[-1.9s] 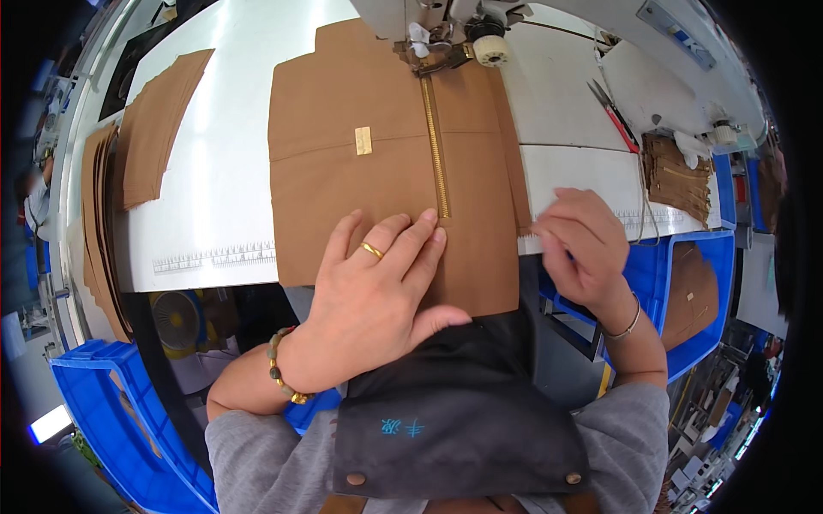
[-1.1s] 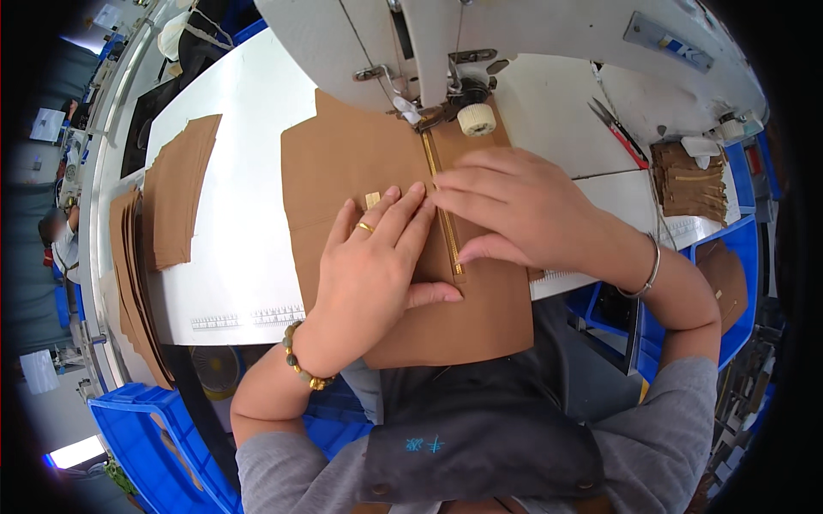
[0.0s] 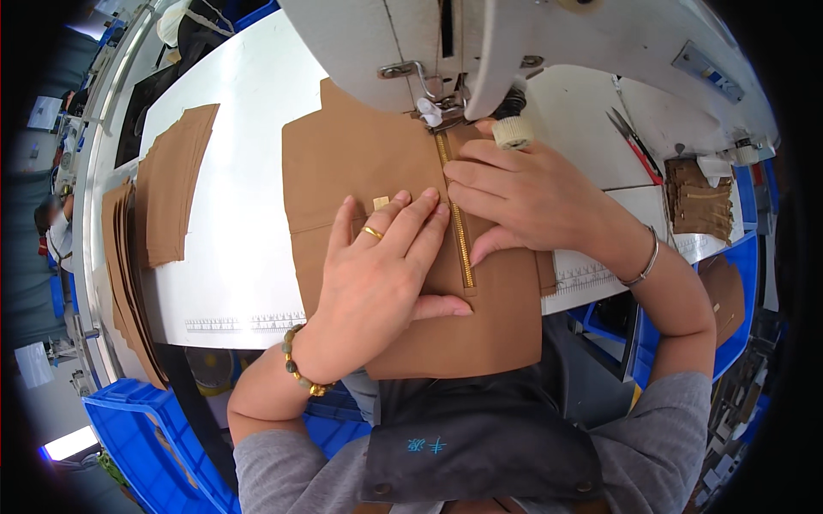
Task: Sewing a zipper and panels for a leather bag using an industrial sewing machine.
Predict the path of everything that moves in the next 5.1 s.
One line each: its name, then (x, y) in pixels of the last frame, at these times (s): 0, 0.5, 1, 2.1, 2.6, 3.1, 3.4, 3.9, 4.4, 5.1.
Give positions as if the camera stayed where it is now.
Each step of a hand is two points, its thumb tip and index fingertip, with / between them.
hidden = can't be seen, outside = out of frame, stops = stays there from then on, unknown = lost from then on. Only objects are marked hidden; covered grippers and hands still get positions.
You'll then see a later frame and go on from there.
brown leather panel with gold zipper: (414, 236) (412, 232) (412, 201) (410, 173) (410, 173) (408, 143) (404, 130) (398, 131) (396, 125) (394, 121)
left hand: (460, 306)/(435, 209) (459, 308)/(440, 208) (449, 250)/(428, 149) (436, 233)/(426, 180) (449, 263)/(442, 207) (444, 221)/(435, 166) (439, 205)/(430, 149) (443, 216)/(437, 158) (441, 203)/(434, 148) (440, 194)/(433, 140)
right hand: (473, 254)/(460, 195) (486, 263)/(467, 192) (478, 243)/(462, 173) (472, 241)/(465, 193) (475, 243)/(465, 199) (472, 217)/(461, 164) (463, 199)/(455, 151) (479, 196)/(471, 153) (469, 203)/(449, 149) (466, 201)/(455, 148)

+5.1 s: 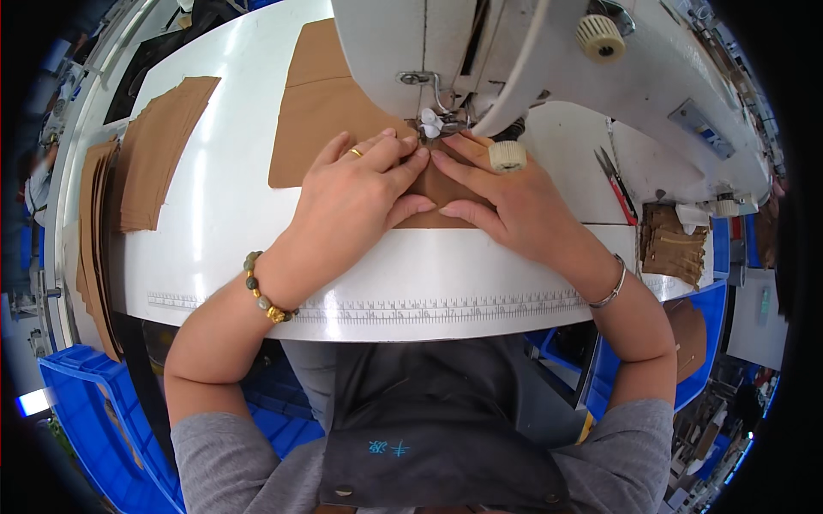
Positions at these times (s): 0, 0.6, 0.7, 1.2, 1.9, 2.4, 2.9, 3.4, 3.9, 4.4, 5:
brown leather panel with gold zipper: (390, 126) (388, 128) (427, 149) (486, 171) (505, 167) (509, 158) (556, 179) (502, 184) (483, 150) (457, 146) (464, 145)
left hand: (421, 204)/(424, 150) (412, 189)/(408, 145) (402, 176)/(398, 137) (400, 164)/(398, 138) (424, 210)/(445, 176) (434, 183)/(452, 153) (465, 194)/(497, 158) (401, 215)/(436, 171) (384, 184)/(427, 156) (360, 191)/(369, 158) (409, 119)/(414, 78)
right hand: (445, 215)/(443, 162) (443, 242)/(442, 171) (435, 274)/(430, 188) (497, 294)/(504, 233) (762, 198)/(755, 190) (765, 185)/(760, 186) (487, 273)/(477, 239) (590, 289)/(593, 250) (466, 208)/(459, 178) (460, 197)/(449, 169) (462, 199)/(453, 173)

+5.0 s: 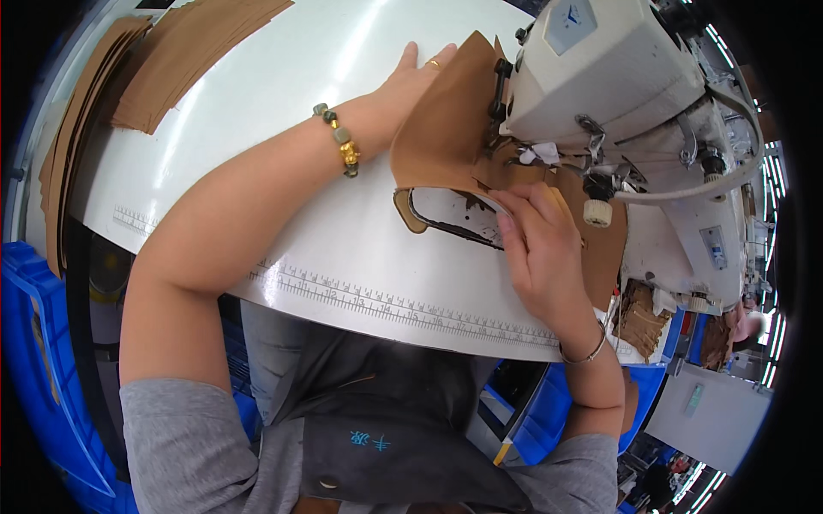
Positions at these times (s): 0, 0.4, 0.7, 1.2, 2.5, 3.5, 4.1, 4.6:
brown leather panel with gold zipper: (508, 173) (500, 175) (518, 181) (516, 184) (519, 183) (528, 188) (544, 192) (547, 192)
left hand: (460, 127)/(479, 92) (409, 88)/(426, 60) (451, 219)/(471, 175) (454, 217)/(474, 177) (469, 211)/(482, 167) (454, 210)/(473, 175) (452, 204)/(468, 170) (455, 195)/(467, 164)
right hand: (498, 222)/(498, 196) (460, 263)/(494, 194) (468, 259)/(503, 184) unknown

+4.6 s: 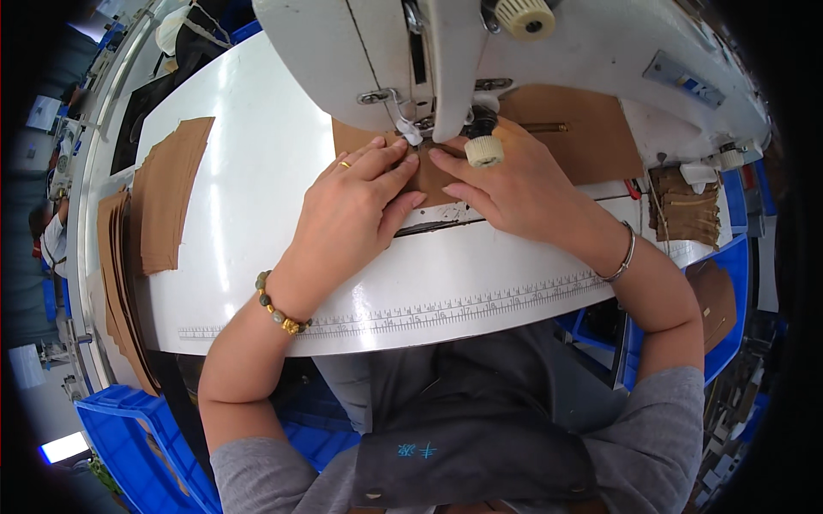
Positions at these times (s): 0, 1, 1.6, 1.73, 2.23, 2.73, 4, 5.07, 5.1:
brown leather panel with gold zipper: (499, 139) (507, 203) (473, 260) (477, 261) (480, 263) (478, 265) (485, 232) (498, 237) (498, 235)
left hand: (413, 195)/(409, 162) (378, 162)/(369, 133) (398, 203)/(393, 158) (409, 209)/(402, 164) (423, 243)/(410, 172) (423, 249)/(415, 167) (348, 262)/(339, 234) (446, 330)/(446, 303) (448, 330)/(446, 304)
right hand: (452, 192)/(439, 161) (430, 228)/(429, 191) (444, 234)/(440, 176) (445, 233)/(439, 174) (448, 233)/(438, 175) (448, 227)/(451, 169) (514, 348)/(478, 311) (613, 214)/(612, 194) (610, 216)/(610, 199)

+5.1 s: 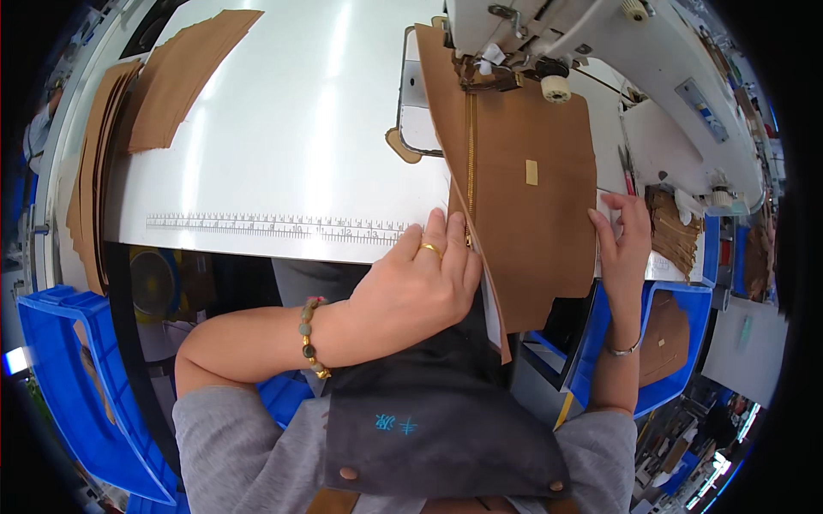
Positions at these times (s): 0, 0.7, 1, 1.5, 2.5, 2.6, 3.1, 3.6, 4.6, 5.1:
brown leather panel with gold zipper: (517, 186) (533, 194) (532, 192) (526, 190) (498, 195) (498, 194) (491, 197) (493, 184) (495, 156) (495, 154)
left hand: (446, 266)/(452, 239) (452, 267)/(447, 247) (451, 270)/(447, 248) (442, 280)/(453, 245) (437, 226)/(446, 156) (436, 233)/(446, 159) (440, 240)/(459, 144) (441, 217)/(456, 128) (447, 181)/(451, 104) (453, 175)/(450, 102)
right hand: (605, 213)/(608, 199) (580, 229)/(556, 214) (574, 219)/(551, 204) (589, 157)/(581, 139) (456, 302)/(462, 252) (466, 282)/(471, 231) (467, 247)/(475, 175) (466, 225)/(474, 149) (465, 185)/(471, 127) (466, 175)/(471, 121)

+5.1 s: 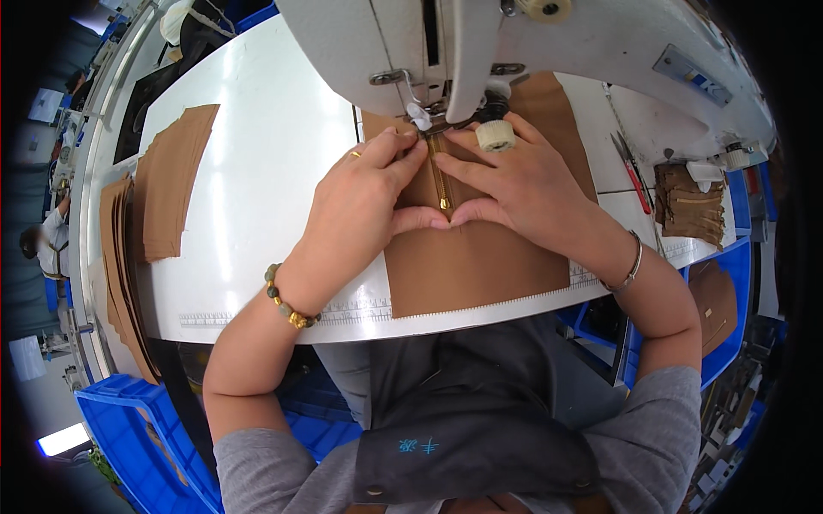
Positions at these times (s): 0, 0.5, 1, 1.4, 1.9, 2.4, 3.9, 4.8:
brown leather panel with gold zipper: (478, 190) (479, 188) (478, 187) (469, 161) (464, 152) (462, 150) (463, 145) (466, 160)
left hand: (440, 226)/(417, 149) (428, 242)/(424, 190) (435, 247)/(432, 193) (433, 205)/(426, 154) (433, 193)/(426, 147) (360, 174)/(394, 143) (401, 206)/(403, 200) (435, 238)/(422, 170)
right hand: (454, 221)/(444, 162) (457, 236)/(455, 203) (458, 235)/(455, 199) (456, 194)/(450, 160) (458, 189)/(452, 153) (461, 237)/(439, 214) (456, 182)/(451, 160) (456, 193)/(454, 162)

